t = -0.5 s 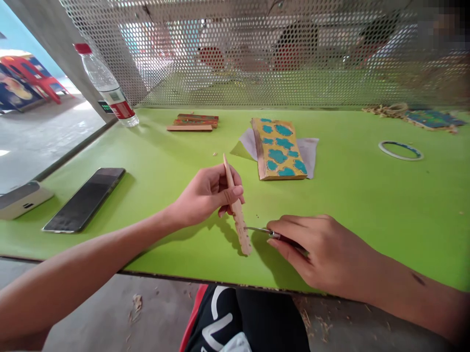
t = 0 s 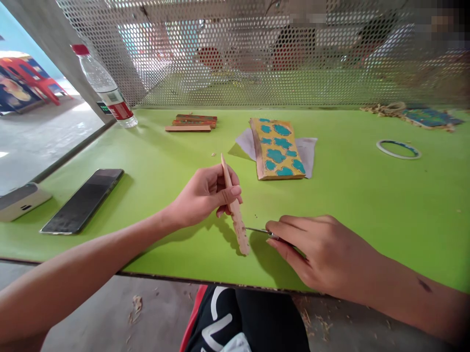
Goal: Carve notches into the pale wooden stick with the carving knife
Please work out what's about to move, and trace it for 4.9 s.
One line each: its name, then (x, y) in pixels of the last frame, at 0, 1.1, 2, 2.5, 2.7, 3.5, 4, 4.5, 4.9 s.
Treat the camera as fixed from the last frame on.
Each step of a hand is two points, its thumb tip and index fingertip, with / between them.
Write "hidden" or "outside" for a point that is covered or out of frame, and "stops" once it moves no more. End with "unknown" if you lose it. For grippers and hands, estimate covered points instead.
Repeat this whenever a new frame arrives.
left hand: (251, 191)/(236, 189) (251, 192)/(233, 189) (251, 193)/(235, 191) (251, 192)/(235, 191) (252, 191)/(235, 191) (245, 183)/(245, 173) (248, 187)/(235, 180) (252, 195)/(233, 189) (251, 194)/(233, 190)
right hand: (273, 238)/(266, 237) (274, 239)/(266, 235) (274, 240)/(266, 237) (275, 238)/(268, 234) (275, 239)/(267, 237) (270, 234)/(267, 237) (274, 240)/(267, 243) (272, 241)/(264, 244) (266, 244)/(280, 260)

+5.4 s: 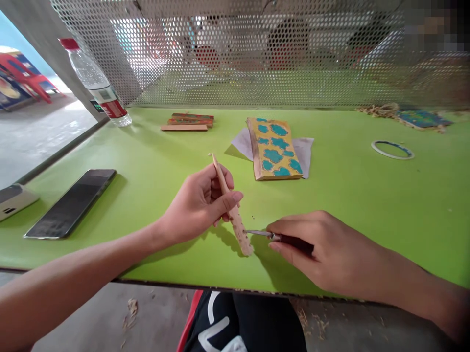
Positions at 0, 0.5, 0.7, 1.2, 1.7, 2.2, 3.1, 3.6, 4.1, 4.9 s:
right hand: (274, 240)/(269, 246) (273, 245)/(274, 255) (271, 244)/(286, 261) (262, 248)/(282, 255) (272, 243)/(272, 254) (258, 248)/(276, 259) (264, 239)/(271, 254) (261, 242)/(273, 257) (258, 247)/(278, 258) (261, 244)/(270, 260)

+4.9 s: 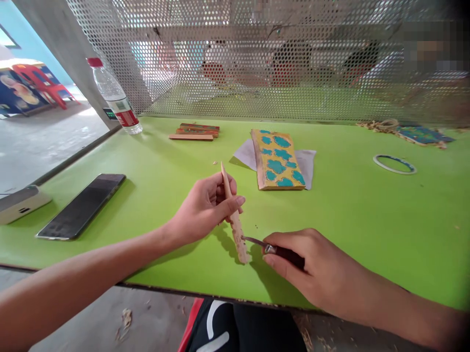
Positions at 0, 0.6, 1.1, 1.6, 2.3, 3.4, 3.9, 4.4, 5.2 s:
right hand: (265, 253)/(274, 270) (262, 250)/(279, 265) (267, 248)/(264, 252) (265, 250)/(269, 261) (264, 248)/(276, 265) (261, 252)/(276, 265) (265, 248)/(264, 253) stops

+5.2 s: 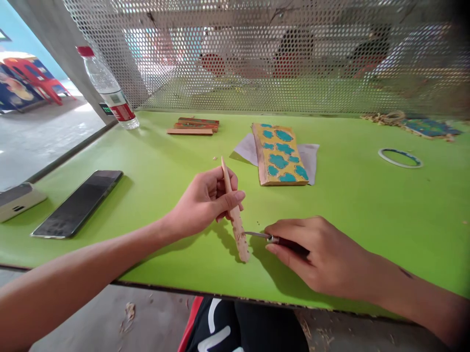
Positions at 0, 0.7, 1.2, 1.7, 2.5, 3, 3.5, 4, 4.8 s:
right hand: (270, 243)/(266, 248) (269, 243)/(261, 243) (272, 245)/(262, 247) (274, 243)/(263, 243) (276, 248)/(266, 249) (270, 250)/(272, 262) (276, 251)/(271, 258) stops

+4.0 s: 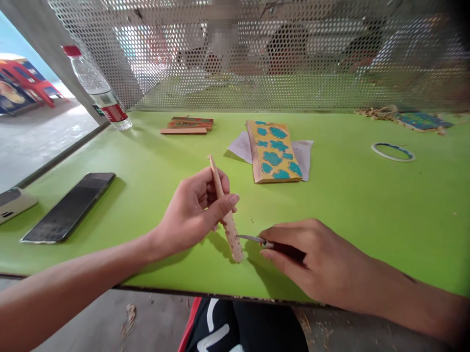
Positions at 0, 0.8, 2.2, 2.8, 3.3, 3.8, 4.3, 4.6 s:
carving knife with dark handle: (269, 244) (270, 246) (268, 243) (262, 243) (266, 238) (268, 232) (269, 236) (267, 236)
left hand: (246, 202)/(227, 196) (247, 199)/(225, 194) (246, 198)/(227, 195) (243, 198)/(225, 192) (244, 201)/(228, 192) (246, 189)/(239, 195) stops
right hand: (267, 248)/(261, 254) (269, 249)/(264, 256) (260, 248)/(278, 265) (267, 249)/(257, 247) (255, 245)/(267, 258) (258, 238)/(259, 243) (263, 240)/(260, 243) (262, 241)/(258, 240)

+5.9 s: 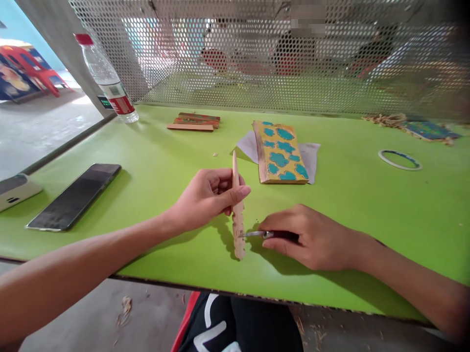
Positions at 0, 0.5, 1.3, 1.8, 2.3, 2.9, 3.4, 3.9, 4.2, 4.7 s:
carving knife with dark handle: (269, 235) (269, 233) (273, 234) (281, 237) (284, 237) (283, 241) (286, 238) (283, 238) (285, 238) (287, 239)
left hand: (259, 195)/(243, 199) (255, 196)/(241, 199) (254, 194)/(240, 196) (254, 206)/(230, 181) (251, 202)/(225, 184) (254, 201)/(228, 189) (254, 202)/(227, 186) stops
right hand: (264, 241)/(263, 244) (267, 237)/(262, 237) (261, 238)/(271, 251) (277, 241)/(277, 248) (286, 241)/(283, 249) (304, 256)/(284, 253) (282, 241)/(285, 256) (291, 245)/(282, 249) (282, 241)/(281, 251) (284, 238)/(282, 248)

